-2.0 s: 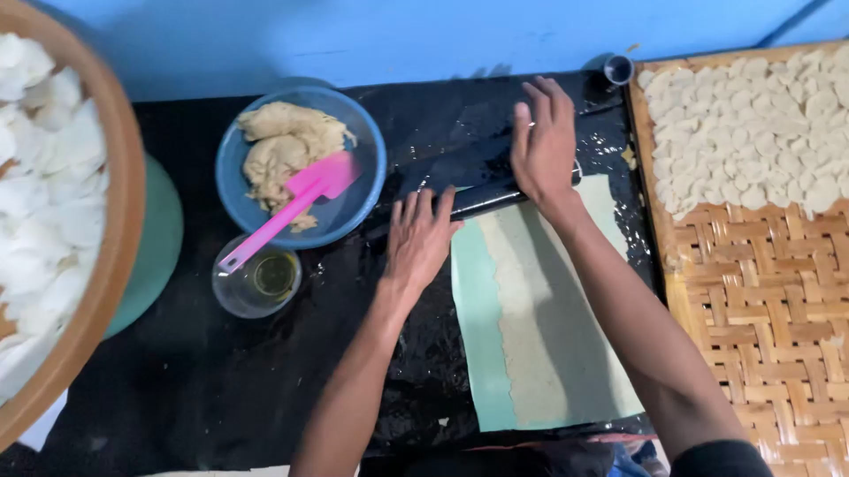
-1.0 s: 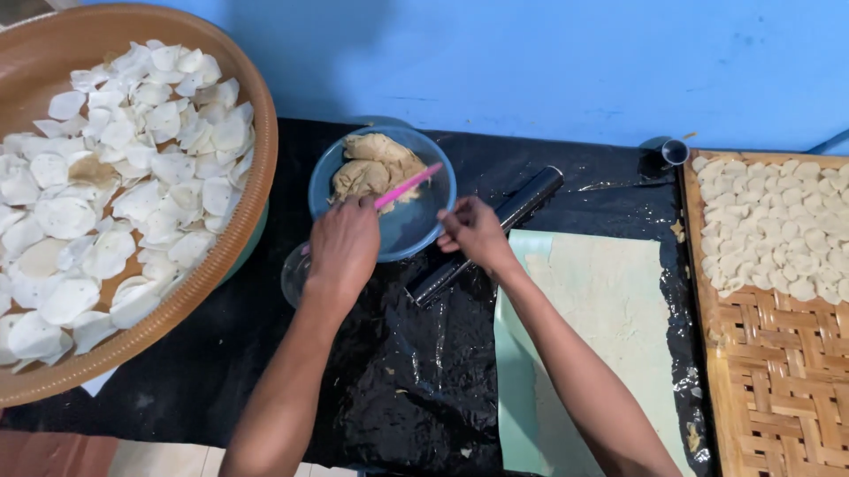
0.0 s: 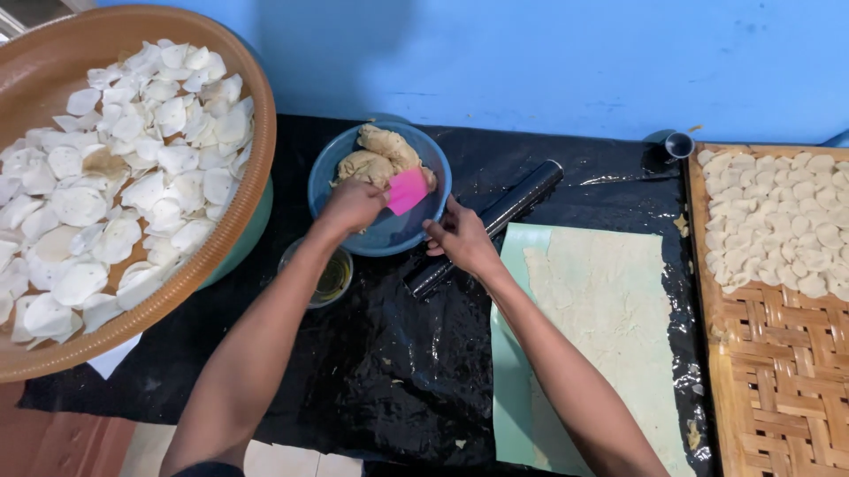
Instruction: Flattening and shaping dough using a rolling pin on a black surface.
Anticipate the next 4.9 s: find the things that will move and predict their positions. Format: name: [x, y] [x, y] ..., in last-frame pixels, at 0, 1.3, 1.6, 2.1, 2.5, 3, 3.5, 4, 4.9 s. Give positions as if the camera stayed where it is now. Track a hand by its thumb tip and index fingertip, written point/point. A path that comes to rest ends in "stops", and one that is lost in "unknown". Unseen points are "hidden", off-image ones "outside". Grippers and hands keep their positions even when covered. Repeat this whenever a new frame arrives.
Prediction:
black rolling pin: [487, 225] [489, 222] [494, 219] [516, 225] [534, 254] [531, 271] [535, 247] [532, 273] [530, 266]
pink spatula: [391, 199] [358, 219] stops
small lump of dough: [428, 178] [584, 230] [542, 254] [521, 261] [524, 259] [527, 255] [531, 252] [531, 263] [532, 286]
left hand: [388, 197]/[384, 200] [491, 274]/[476, 234] [478, 257]/[465, 225] [492, 260]/[475, 227] [507, 273]/[509, 236] [520, 288]/[514, 242] [531, 217]/[513, 180] [509, 290]/[509, 262] [506, 280]/[501, 252]
right hand: [426, 222]/[430, 197] [584, 235]/[590, 227] [541, 263]/[548, 252] [524, 278]/[524, 261] [574, 263]/[570, 257] [556, 265]/[573, 226] [559, 207]/[577, 178] [549, 280]/[577, 236] [558, 251]/[564, 229]

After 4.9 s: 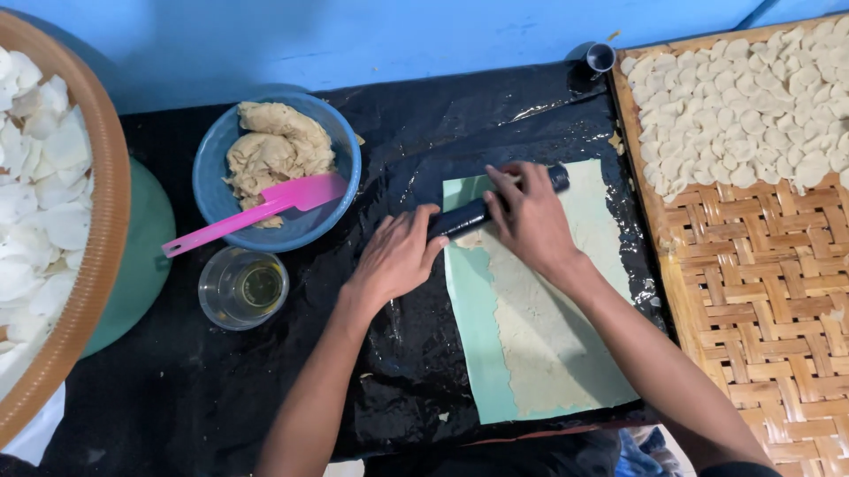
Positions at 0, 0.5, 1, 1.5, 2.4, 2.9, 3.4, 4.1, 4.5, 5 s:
black rolling pin: [464, 217] [448, 195] [458, 197] [475, 215] [474, 179] [479, 209] [486, 237] [487, 217] [487, 202] [488, 208]
small lump of dough: [470, 238] [464, 227] [470, 218] [470, 218] [470, 218] hidden hidden hidden hidden hidden
left hand: [442, 239]/[431, 210] [421, 213]/[417, 206] [436, 230]/[425, 190] [464, 238]/[455, 195] [460, 202]/[448, 165] [473, 228]/[460, 181] [478, 283]/[463, 233] [472, 240]/[456, 195] [473, 183]/[442, 145] [475, 193]/[445, 158]
right hand: [486, 196]/[488, 172] [472, 245]/[473, 236] [504, 202]/[506, 196] [502, 202]/[512, 159] [508, 94]/[519, 75] [501, 174]/[510, 138] [510, 235]/[530, 187] [515, 217]/[519, 176] [507, 174]/[516, 136] [507, 187]/[519, 146]

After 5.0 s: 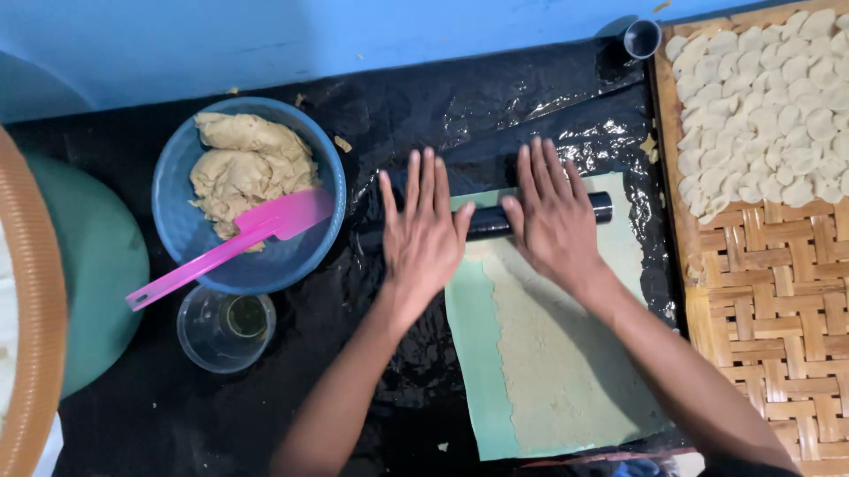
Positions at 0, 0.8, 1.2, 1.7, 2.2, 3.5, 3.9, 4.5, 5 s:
black rolling pin: [486, 223] [480, 173] [473, 165] [474, 161] [476, 163] [474, 162] [475, 160] [442, 222] [442, 222]
pink spatula: [235, 246] [235, 246] [254, 224] [254, 214] [291, 201] [284, 190] [307, 189] [318, 212] [239, 216]
small pinch of dough: hidden hidden hidden hidden hidden [331, 164] [341, 149] [369, 151] [488, 199]
left hand: [471, 205]/[436, 161] [328, 207]/[321, 190] [258, 239]/[241, 225] [242, 228]/[244, 223] [283, 191]/[281, 202] [278, 183]/[277, 198] [299, 184]/[294, 192] [310, 205]/[296, 242] [350, 203]/[331, 180]
right hand: [508, 199]/[527, 147] [515, 66]/[528, 73] [512, 54]/[529, 73] [512, 51]/[529, 71] [514, 52]/[529, 72] [525, 52]/[533, 71] [526, 50]/[536, 70] [362, 166]/[360, 133] [495, 210]/[487, 196]

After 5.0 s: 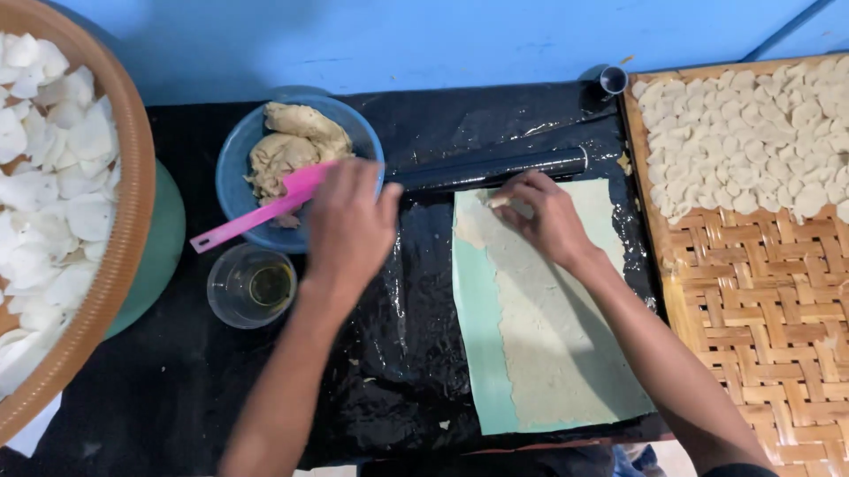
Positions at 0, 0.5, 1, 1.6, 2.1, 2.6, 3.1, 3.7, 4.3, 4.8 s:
black rolling pin: [480, 174] [486, 173] [506, 203] [507, 212] [511, 222] [511, 192] [517, 169] [508, 140] [469, 142] [447, 162]
thin dough scrap: hidden hidden hidden hidden hidden hidden hidden [490, 169] [482, 180] [479, 214]
left hand: [392, 188]/[377, 169] [447, 191]/[456, 156] [452, 219]/[477, 183] [475, 257]/[477, 211] [476, 247]/[480, 211] [491, 211]/[462, 171] [489, 138]/[463, 105] [470, 160]/[455, 155] [430, 174]/[430, 179] [419, 184]/[419, 192]
right hand: [502, 212]/[496, 199] [503, 224]/[500, 212] [550, 189]/[550, 171] [532, 224]/[550, 178] [545, 245]/[546, 209] [527, 201]/[531, 164] [526, 133]/[540, 100] [581, 98]/[580, 92] [490, 183]/[492, 174] [492, 218]/[491, 209]

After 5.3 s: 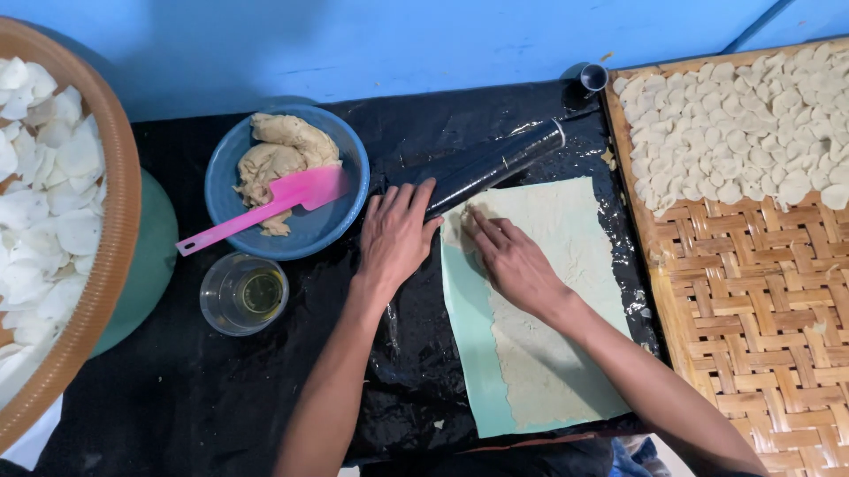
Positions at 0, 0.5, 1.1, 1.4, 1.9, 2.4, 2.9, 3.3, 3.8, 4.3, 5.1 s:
black rolling pin: [468, 178] [477, 203] [479, 239] [478, 236] [477, 207] [476, 226] [482, 191] [484, 170] [473, 155] [468, 162] [464, 161]
left hand: [438, 221]/[428, 180] [445, 228]/[450, 187] [458, 269]/[456, 229] [464, 255]/[448, 211] [455, 182]/[431, 148] [464, 246]/[451, 206] [469, 162]/[443, 130] [468, 176]/[454, 144] [450, 158]/[425, 162] [440, 156]/[420, 168] [440, 157]/[419, 171]
right hand: [486, 252]/[470, 216] [508, 186]/[518, 147] [530, 262]/[536, 218] [520, 244]/[528, 199] [503, 174]/[509, 142] [510, 226]/[521, 183] [495, 153]/[500, 121] [507, 110]/[520, 88] [521, 154]/[531, 160] [507, 185]/[508, 179] [477, 170]/[485, 162]

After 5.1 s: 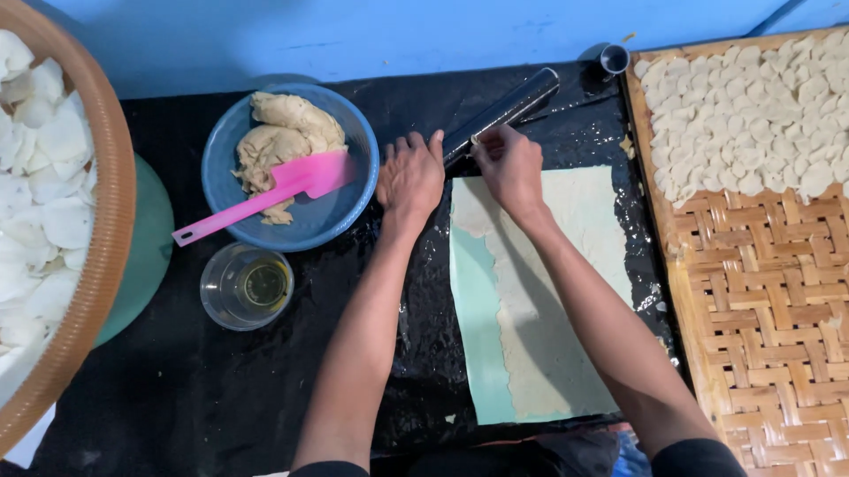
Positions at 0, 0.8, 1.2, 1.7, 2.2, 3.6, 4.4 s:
black rolling pin: [464, 138] [468, 134] [470, 134] [472, 133] [502, 148] [490, 177] [495, 253]
thin dough scrap: [475, 142] [453, 215] [457, 214] [471, 211] [471, 211] [471, 211] hidden
left hand: [439, 134]/[417, 148] [440, 129]/[420, 146] [442, 129]/[422, 147] [464, 150]/[436, 136] [453, 191]/[446, 148] [458, 200]/[449, 163] [459, 296]/[463, 254]
right hand: [477, 147]/[486, 140] [455, 215]/[464, 208] [474, 228]/[466, 212] [445, 301]/[449, 288] [473, 303]/[479, 283] [525, 116]/[543, 88] [527, 269]/[550, 217]

